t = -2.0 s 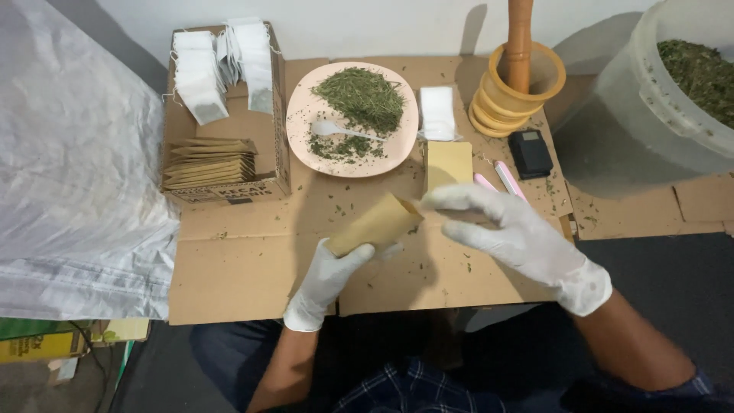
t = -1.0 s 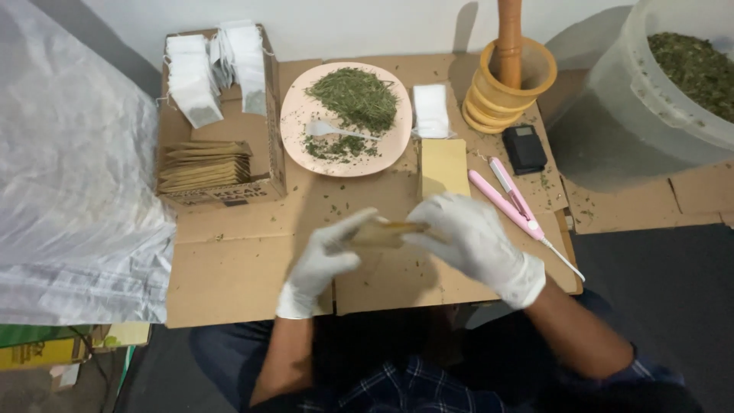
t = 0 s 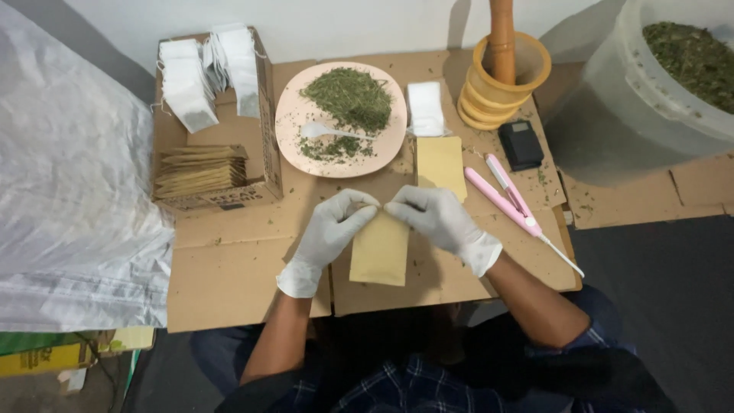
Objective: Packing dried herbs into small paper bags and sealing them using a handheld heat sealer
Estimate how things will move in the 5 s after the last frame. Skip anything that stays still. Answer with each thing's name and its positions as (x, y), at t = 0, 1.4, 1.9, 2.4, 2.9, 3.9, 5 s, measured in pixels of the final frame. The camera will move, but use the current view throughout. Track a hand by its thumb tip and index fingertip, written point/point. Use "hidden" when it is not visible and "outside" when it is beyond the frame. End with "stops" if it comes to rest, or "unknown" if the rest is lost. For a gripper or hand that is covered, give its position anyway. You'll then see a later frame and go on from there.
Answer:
brown paper pouch: (380, 245) (389, 213) (378, 215) (386, 213) (392, 227) (393, 229) (396, 233)
pink handheld heat sealer: (507, 200) (507, 200) (504, 191) (475, 205) (419, 214) (412, 217) (422, 222)
left hand: (369, 212)/(375, 204) (374, 221)/(376, 205) (360, 220)/(362, 204) (368, 220)/(370, 206) (371, 228)/(374, 218) (385, 233)/(379, 185) (392, 232)/(393, 206)
right hand: (392, 213)/(391, 213) (466, 182)/(479, 161) (496, 203)/(520, 189) (457, 217)/(465, 176) (412, 230)/(413, 197) (409, 230)/(408, 204) (415, 236)/(407, 204)

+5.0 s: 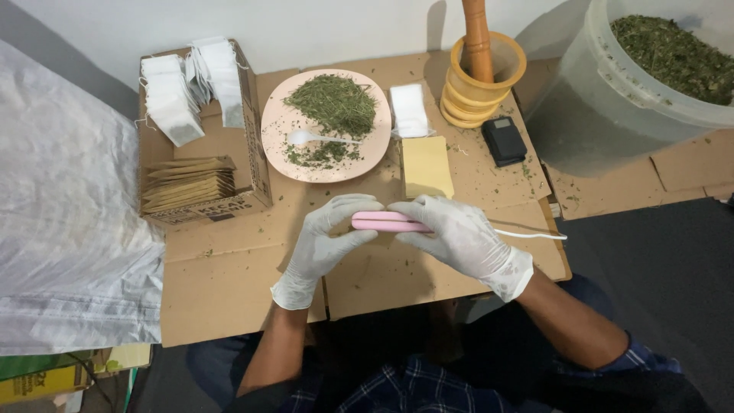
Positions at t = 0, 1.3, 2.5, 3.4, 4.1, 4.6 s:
brown paper pouch: (383, 235) (381, 236) (380, 233) (374, 235) (370, 231) (368, 231)
left hand: (379, 235)/(378, 208) (377, 234)/(376, 207) (374, 231)/(373, 207) (373, 227)/(370, 210) (347, 230)/(357, 220) (343, 229)/(355, 215)

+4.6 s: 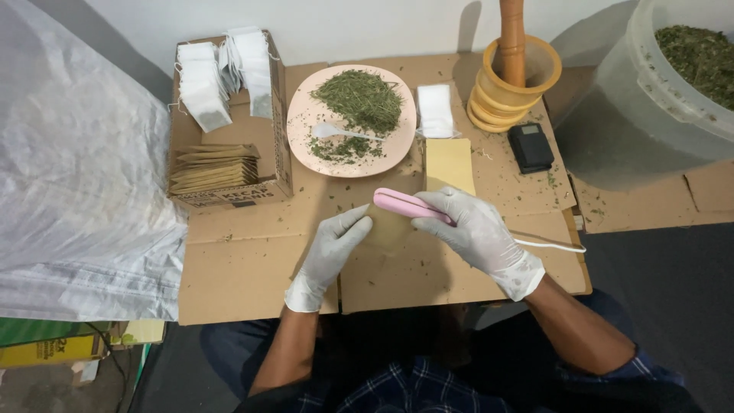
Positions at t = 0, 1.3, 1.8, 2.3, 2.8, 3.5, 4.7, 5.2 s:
brown paper pouch: (389, 225) (386, 225) (369, 215) (360, 208) (354, 196) (363, 184) (205, 97) (225, 128)
pink handheld heat sealer: (419, 208) (419, 206) (511, 167) (515, 186) (498, 172) stops
left hand: (364, 221)/(377, 208) (359, 219)/(374, 204) (343, 214)/(353, 200) (339, 204)/(347, 191) (334, 201)/(343, 183) (335, 198)/(317, 168) (172, 94)/(180, 85) (207, 121)/(207, 116)
right hand: (415, 225)/(414, 198) (412, 224)/(412, 192) (491, 183)/(511, 149) (496, 198)/(520, 169) (480, 189)/(492, 170) (394, 196)/(396, 190) (450, 189)/(447, 170) (476, 190)/(471, 179)

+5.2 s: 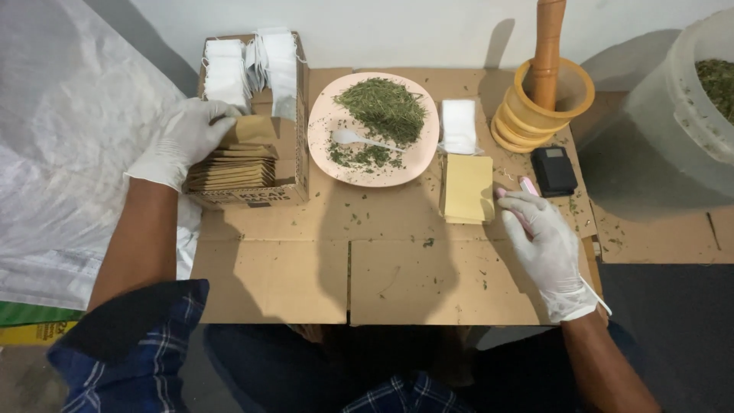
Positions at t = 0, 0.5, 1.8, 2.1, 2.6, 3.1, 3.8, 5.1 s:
brown paper pouch: (251, 130) (243, 140) (240, 146) stops
white filled tea bag: (227, 92) (227, 92) (227, 92) (227, 92) (227, 92) (230, 79) (262, 71) (457, 234)
left hand: (235, 122)/(235, 117) (226, 136)/(227, 135) (239, 104)/(236, 109) (201, 86)/(196, 78) (219, 92)/(209, 80) (214, 77)/(214, 77) (262, 79)/(267, 74) (410, 213)/(416, 217)
right hand: (503, 214)/(498, 202) (507, 203)/(503, 192) (505, 216)/(497, 204) (507, 222)/(500, 207) (506, 219)/(500, 206) (505, 220)/(499, 208) (507, 211)/(503, 189) (479, 217)/(475, 218)

